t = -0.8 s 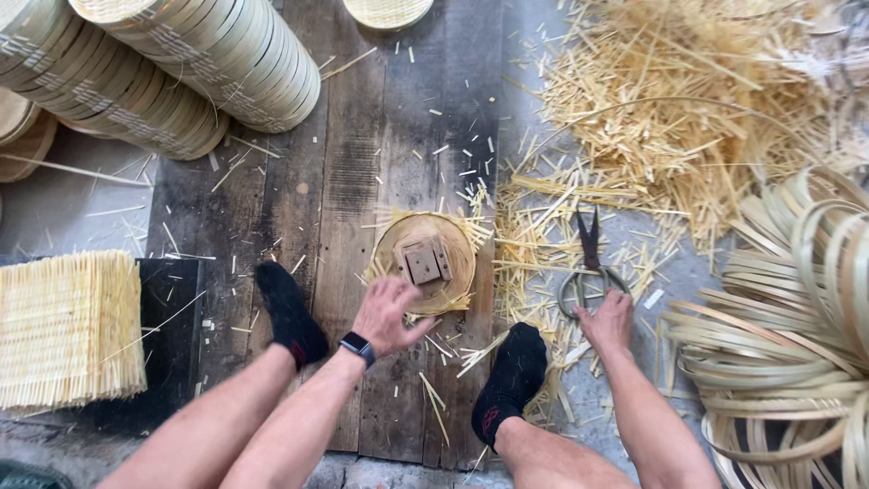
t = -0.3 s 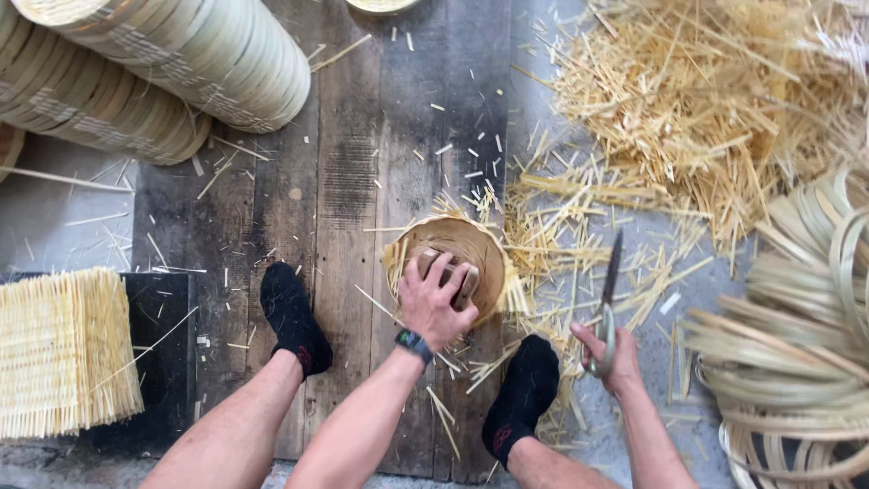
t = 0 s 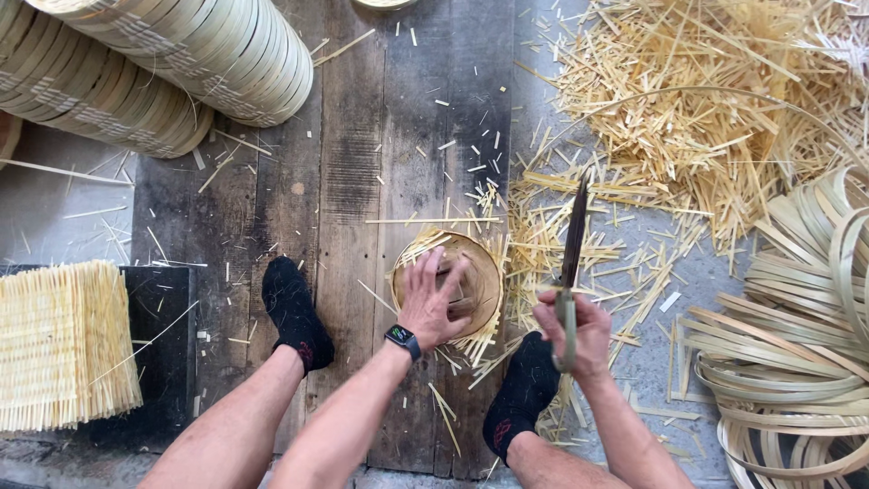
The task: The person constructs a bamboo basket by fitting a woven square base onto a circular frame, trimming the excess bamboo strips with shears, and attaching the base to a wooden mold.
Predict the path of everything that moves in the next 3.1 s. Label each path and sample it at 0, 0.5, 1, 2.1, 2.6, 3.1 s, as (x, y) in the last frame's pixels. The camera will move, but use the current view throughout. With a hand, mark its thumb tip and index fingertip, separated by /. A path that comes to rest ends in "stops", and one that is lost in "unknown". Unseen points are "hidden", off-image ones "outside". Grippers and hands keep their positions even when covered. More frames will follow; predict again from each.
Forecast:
large metal shears: (568, 283) (545, 305) (542, 292) (546, 289) (537, 284) (526, 281)
round bamboo frame with woven base and wooden mold: (447, 284) (449, 287) (456, 291) (459, 296) (462, 301) (457, 305)
small brown block weight: (447, 284) (452, 286) (460, 290) (461, 289) (465, 295) (461, 301)
left hand: (457, 322)/(472, 279) (477, 308)/(458, 252) (486, 314)/(456, 254) (482, 340)/(475, 262) (463, 332)/(473, 265) (445, 332)/(489, 284)
right hand: (536, 309)/(538, 303) (525, 330)/(544, 335) (555, 310)/(573, 312) (556, 298)/(574, 301) (550, 292)/(568, 294) (549, 286)/(556, 281)

